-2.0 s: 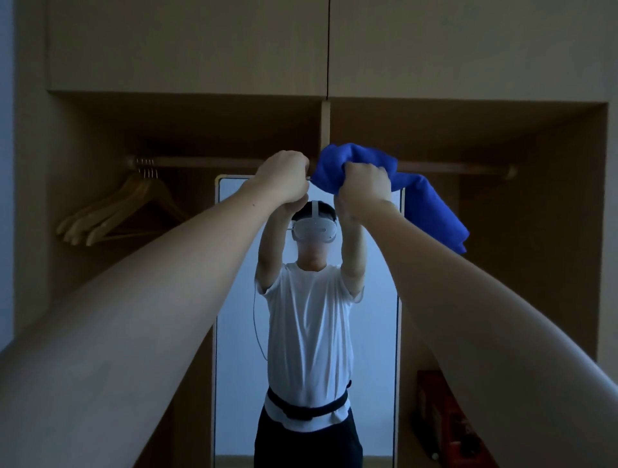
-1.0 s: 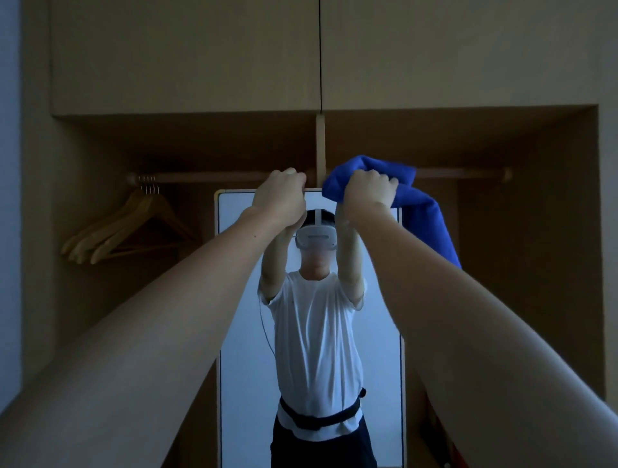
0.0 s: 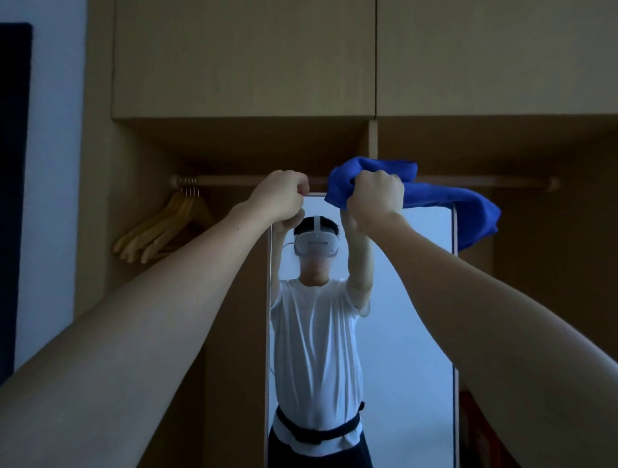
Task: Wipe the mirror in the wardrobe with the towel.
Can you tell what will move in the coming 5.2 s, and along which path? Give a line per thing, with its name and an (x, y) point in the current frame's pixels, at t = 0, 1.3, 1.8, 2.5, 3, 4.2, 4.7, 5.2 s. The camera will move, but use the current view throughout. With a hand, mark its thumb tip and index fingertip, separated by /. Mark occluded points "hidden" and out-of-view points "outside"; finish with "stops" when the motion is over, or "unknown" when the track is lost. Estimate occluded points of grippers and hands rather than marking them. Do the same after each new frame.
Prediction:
blue towel: (410, 193) (464, 229) (475, 167) (399, 226) (372, 226) (317, 214) (314, 207) (316, 220)
full-length swivel mirror: (362, 371) (360, 373) (363, 381) (364, 374) (364, 370) (368, 383) stops
left hand: (291, 194)/(306, 188) (376, 198)/(376, 191) (368, 195)/(373, 197) (292, 194)/(293, 193) (274, 194)/(279, 192) (232, 261)/(239, 252) (225, 264)/(235, 259) (237, 257)/(245, 254)
right hand: (366, 191)/(364, 193) (450, 189)/(446, 188) (450, 136)/(447, 115) (375, 174)/(372, 176) (344, 176)/(343, 177) (258, 202)/(257, 206) (258, 210)/(267, 199) (263, 201)/(272, 198)

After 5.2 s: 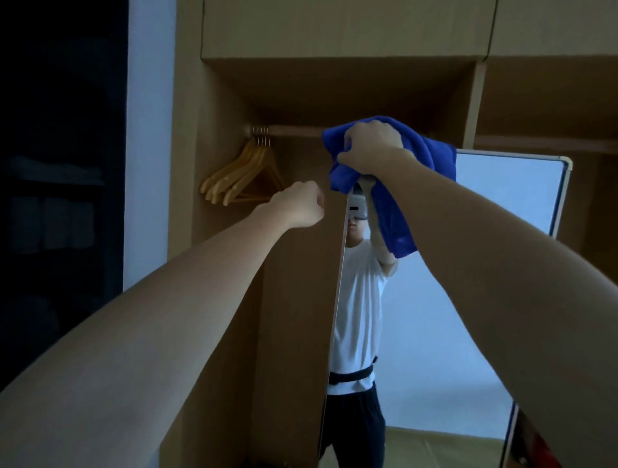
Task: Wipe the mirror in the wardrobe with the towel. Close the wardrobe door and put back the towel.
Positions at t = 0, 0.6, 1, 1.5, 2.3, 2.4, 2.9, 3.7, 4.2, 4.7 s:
blue towel: (398, 176) (408, 160) (411, 170) (449, 214) (506, 428) (521, 440) outside outside outside outside
left hand: (315, 206)/(321, 205) (318, 196)/(324, 197) (320, 197)/(326, 200) (331, 221)/(336, 220) (398, 329)/(395, 330) (396, 343)/(394, 345) (413, 379)/(416, 384) outside (578, 439)/(574, 439) (557, 451)/(559, 459)
right hand: (344, 151)/(352, 149) (351, 136)/(357, 134) (348, 147)/(344, 139) (385, 214)/(380, 193) (494, 347)/(485, 352) (504, 354)/(514, 373) (481, 384)/(493, 399) outside outside outside

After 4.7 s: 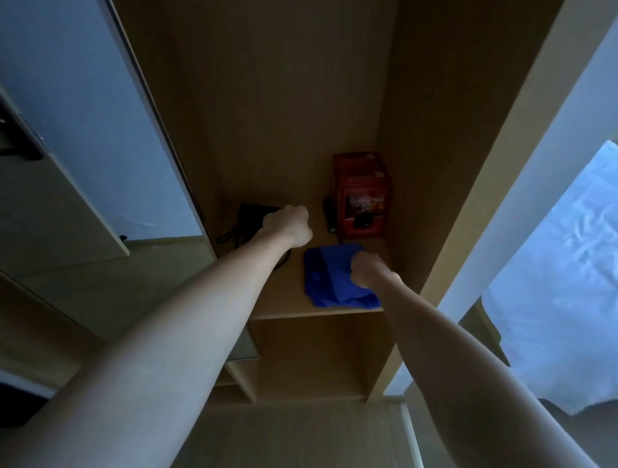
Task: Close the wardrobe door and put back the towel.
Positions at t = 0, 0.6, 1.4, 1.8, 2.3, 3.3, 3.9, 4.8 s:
full-length swivel mirror: (106, 183) (106, 183) (47, 150) (50, 158) (27, 195) (40, 163) (75, 126) (108, 252)
left hand: (300, 225)/(301, 232) (255, 234)/(266, 239) (37, 243)/(73, 239) (4, 251)/(41, 247) outside outside outside/(21, 172) (149, 270)/(158, 283)
right hand: (359, 274)/(356, 273) (314, 235)/(303, 231) (178, 216)/(191, 192) (156, 221)/(163, 221) (43, 277)/(61, 241) (10, 230)/(24, 231) (77, 194)/(74, 188) (225, 288)/(220, 289)

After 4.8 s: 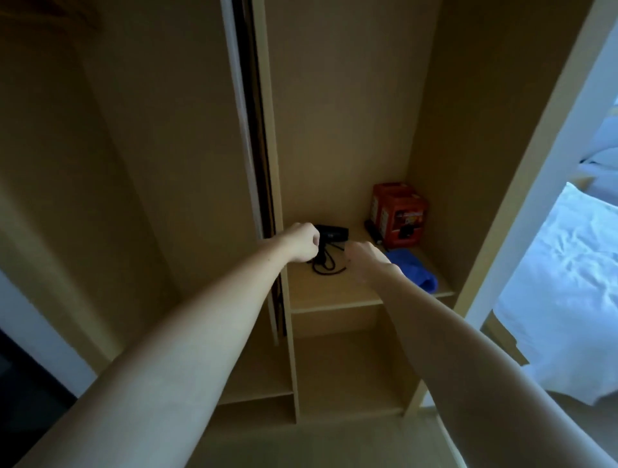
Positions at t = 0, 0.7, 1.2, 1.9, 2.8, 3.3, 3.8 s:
blue towel: (412, 269) (406, 264) (405, 268) (471, 326) outside outside outside
left hand: (310, 245)/(316, 254) (389, 256)/(389, 260) (385, 254)/(385, 260) (442, 287)/(446, 289) outside outside outside
right hand: (354, 260)/(349, 262) (414, 264)/(413, 261) (400, 277)/(406, 272) (469, 319)/(466, 298) outside outside outside

